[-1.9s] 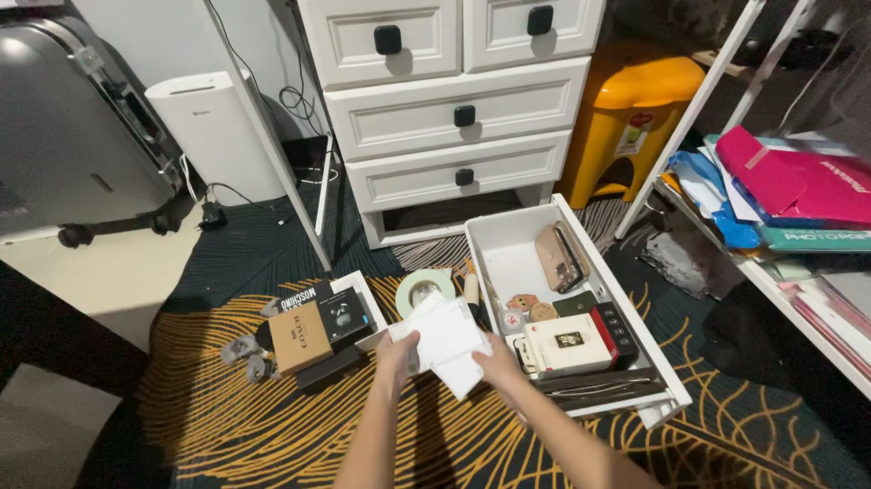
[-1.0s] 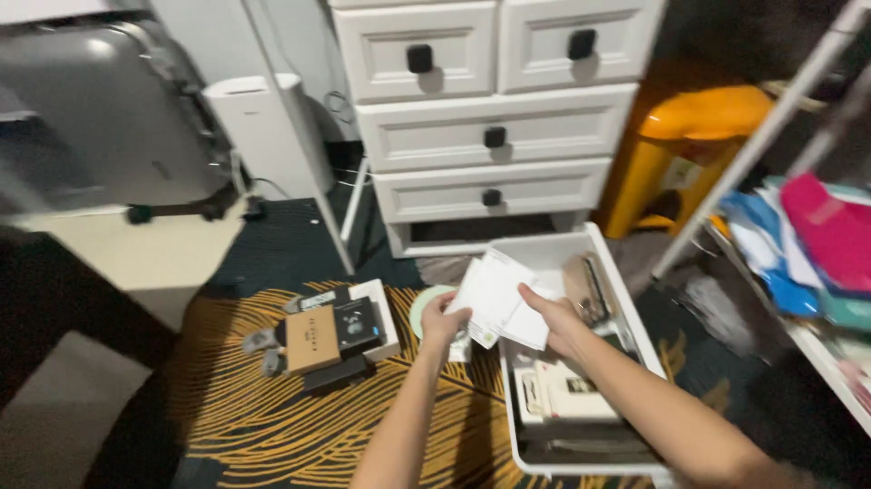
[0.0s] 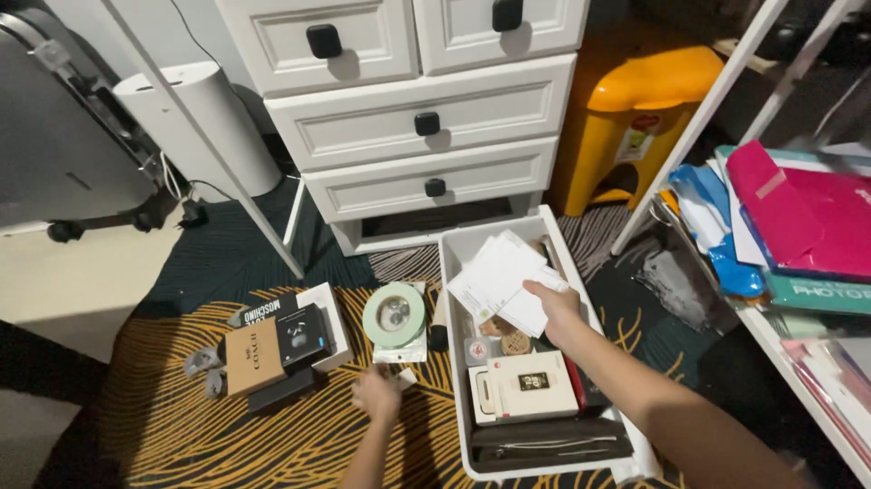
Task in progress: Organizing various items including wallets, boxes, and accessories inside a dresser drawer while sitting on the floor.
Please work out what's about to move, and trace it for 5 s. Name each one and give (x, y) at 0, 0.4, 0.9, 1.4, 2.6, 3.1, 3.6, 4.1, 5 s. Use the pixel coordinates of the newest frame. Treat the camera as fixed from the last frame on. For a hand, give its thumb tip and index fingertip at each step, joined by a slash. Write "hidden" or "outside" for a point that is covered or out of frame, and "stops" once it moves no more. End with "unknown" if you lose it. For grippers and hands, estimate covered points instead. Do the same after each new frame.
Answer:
stack of white cards: (506, 281) (502, 292) (495, 303) (504, 336) (521, 355) (517, 370) (503, 357) (502, 356) (431, 298)
brown checkered wallet: (548, 443) (548, 443) (548, 443) (548, 443) (548, 443) (548, 443) (517, 452) (517, 445) (536, 343)
left hand: (389, 369)/(379, 360) (470, 309)/(457, 295) (441, 297)/(444, 288) (456, 312)/(458, 305) (497, 358)/(487, 341) (496, 370)/(460, 338) (475, 355)/(448, 327) (473, 355)/(452, 328) (413, 313)/(413, 300)
right hand: (524, 284)/(531, 278) (525, 295)/(520, 293) (528, 308)/(524, 307) (529, 312)/(534, 305) (544, 362)/(546, 340) (545, 386)/(542, 372) (565, 472)/(532, 428) (560, 456)/(539, 420) (521, 332)/(534, 306)

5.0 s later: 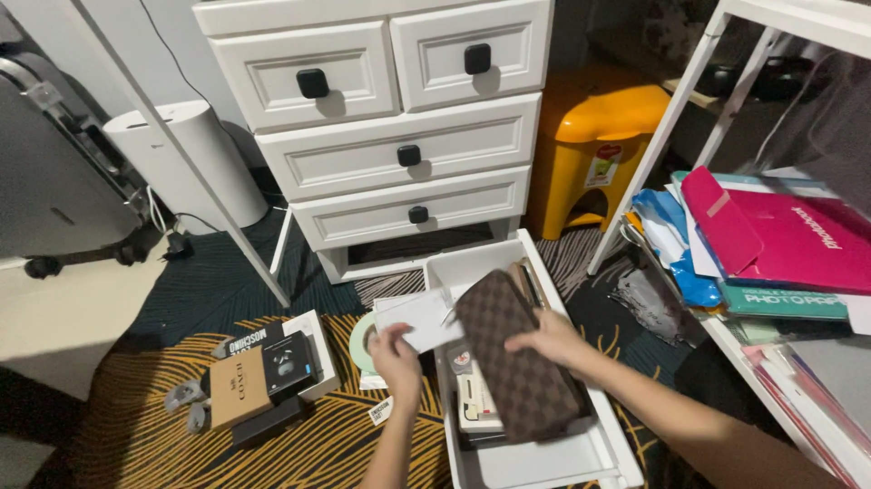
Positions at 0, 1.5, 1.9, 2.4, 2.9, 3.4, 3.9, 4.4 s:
stack of white cards: (416, 321) (424, 273) (502, 381) (518, 372) hidden hidden hidden hidden
brown checkered wallet: (517, 356) (502, 368) (510, 375) (502, 369) (483, 357) (486, 241) (480, 251) (481, 277)
stack of phone cases: (528, 284) (528, 284) (528, 284) (528, 284) (528, 284) (520, 296) (515, 305) (524, 328)
left hand: (400, 337)/(399, 324) (411, 299)/(409, 277) (484, 354)/(475, 341) (479, 324)/(437, 333) (471, 333)/(450, 324) (464, 255)/(465, 225) (470, 257)/(477, 227) (488, 266)/(492, 248)
right hand: (504, 348)/(514, 324) (519, 332)/(501, 307) (516, 333)/(500, 306) (510, 320)/(505, 300) (508, 347)/(502, 340) (516, 309)/(503, 283) (507, 297)/(509, 270) (517, 332)/(520, 311)

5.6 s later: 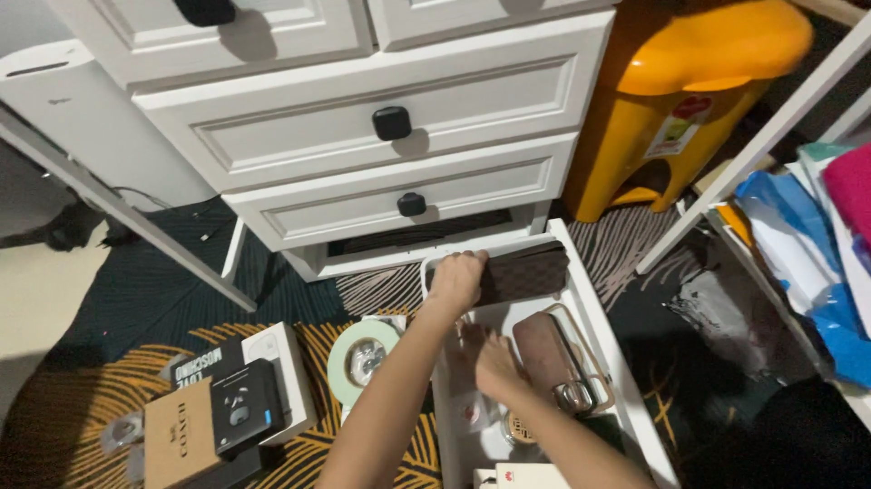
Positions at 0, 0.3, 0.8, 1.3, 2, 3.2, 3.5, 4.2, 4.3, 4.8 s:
stack of phone cases: (558, 361) (558, 361) (558, 361) (539, 372) (522, 333) outside stops
gold keychain: hidden (466, 342) (466, 342) (466, 342) (466, 342) (466, 342) (472, 337) (381, 364) (344, 384) (309, 462)
gingerbread bear charm: (503, 383) (503, 383) (503, 383) hidden hidden hidden hidden (430, 372) (380, 408) outside
left hand: (470, 282)/(481, 263) (475, 271)/(485, 260) (472, 284)/(484, 254) (489, 323)/(485, 284) (520, 330)/(514, 323) (484, 378)/(481, 354) (489, 370)/(484, 359) (380, 370)/(376, 354) (343, 400)/(339, 384) (308, 480)/(288, 468)
right hand: (482, 365)/(483, 348) (474, 377)/(467, 365) (529, 323)/(542, 283) (528, 323)/(558, 285) (525, 319)/(530, 323) (502, 377)/(506, 358) (503, 421)/(500, 363) (446, 350)/(450, 327) (395, 389)/(403, 353) (363, 446)/(349, 427)

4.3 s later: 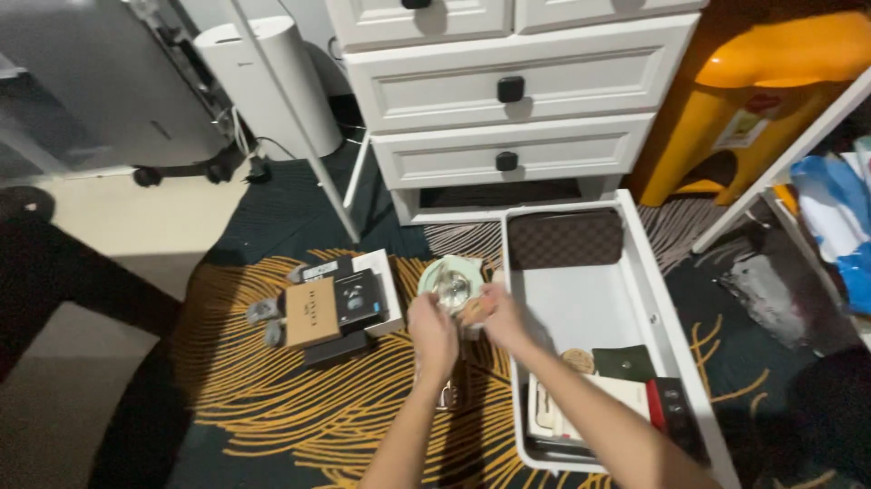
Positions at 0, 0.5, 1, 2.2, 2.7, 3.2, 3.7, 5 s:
gold keychain: (446, 289) (412, 342) (379, 394) stops
gingerbread bear charm: (474, 310) (414, 371) (402, 387) stops
round wooden lattice disc: (577, 361) (577, 361) (577, 361) (577, 361) (577, 347) (578, 332) (494, 319) (477, 340)
left hand: (438, 309)/(435, 297) (399, 372)/(384, 360) (586, 380)/(569, 353) (488, 366)/(486, 328) (588, 368)/(578, 349) (567, 327)/(559, 318) (488, 309)/(480, 307) (313, 320)/(299, 315)
right hand: (472, 316)/(482, 289) (440, 360)/(429, 344) (592, 327)/(582, 323) (561, 335)/(550, 318) (611, 360)/(595, 340) (585, 346)/(572, 317) (499, 334)/(493, 304) (347, 339)/(338, 313)

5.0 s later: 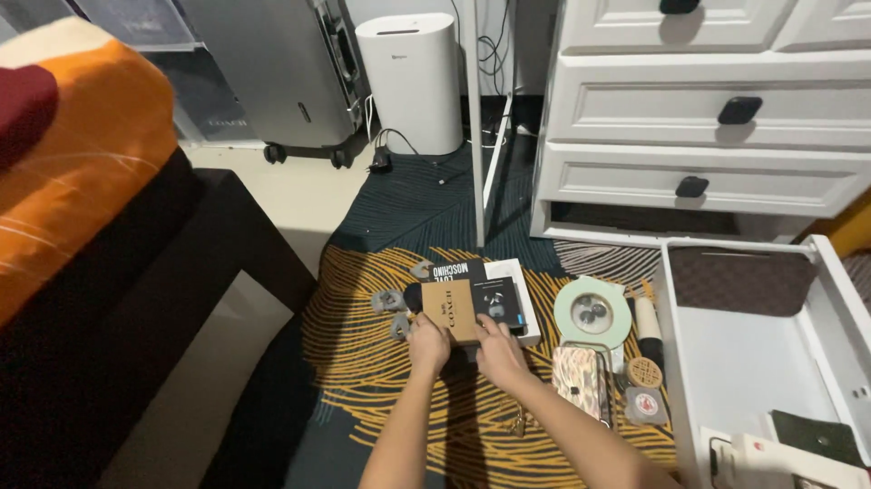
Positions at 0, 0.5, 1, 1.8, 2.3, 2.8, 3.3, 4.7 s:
brown Coach box: (449, 310) (451, 330) (457, 356) (431, 408) (406, 409) stops
black Love Moschino box lid: (460, 299) (460, 299) (460, 299) (460, 299) (460, 299) (458, 319) stops
left hand: (440, 325)/(426, 317) (436, 337)/(434, 335) (433, 369)/(434, 360) (411, 406)/(409, 416) (400, 402)/(378, 412) (445, 335)/(415, 320) (462, 356)/(446, 351) (454, 351)/(426, 333)
right hand: (481, 351)/(474, 323) (480, 348)/(482, 331) (473, 353)/(477, 349) (448, 407)/(450, 394) (429, 405)/(429, 395) (464, 378)/(461, 367) (496, 350)/(498, 344) (512, 354)/(511, 345)

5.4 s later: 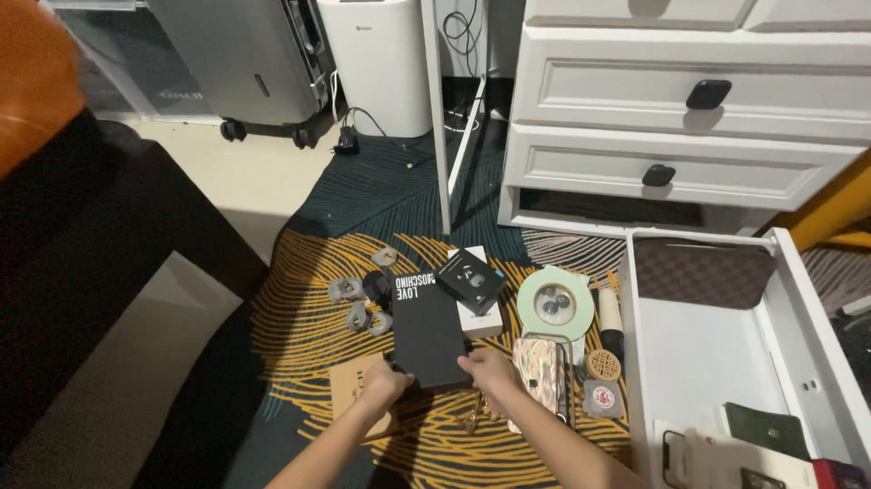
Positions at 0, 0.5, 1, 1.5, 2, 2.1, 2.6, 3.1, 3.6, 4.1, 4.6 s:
small white brand tag: hidden hidden hidden hidden hidden hidden hidden hidden (451, 344) (431, 363) (431, 363)
stack of phone cases: (542, 380) (542, 380) (542, 380) (542, 380) (557, 390) (557, 388) (525, 375) (515, 372) stops
black Love Moschino box lid: (429, 327) (437, 285) (540, 292) (525, 283) (525, 283) (525, 283) (525, 283) (525, 283) (525, 283) (525, 283) (517, 275)
left hand: (413, 377)/(398, 377) (418, 330)/(408, 320) (518, 335)/(512, 324) (527, 360)/(524, 353) (546, 408)/(544, 371) (536, 399)/(530, 368) (543, 396)/(538, 370) (545, 409)/(541, 370) (435, 355)/(437, 326) (425, 357)/(421, 323) (492, 306)/(475, 293)
right hand: (460, 360)/(469, 356) (470, 321)/(474, 320) (579, 333)/(579, 323) (593, 359)/(592, 339) (589, 386)/(581, 354) (593, 389)/(581, 356) (568, 378)/(559, 360) (566, 369)/(564, 366) (454, 339)/(453, 327) (466, 327)/(459, 311) (518, 306)/(537, 308)

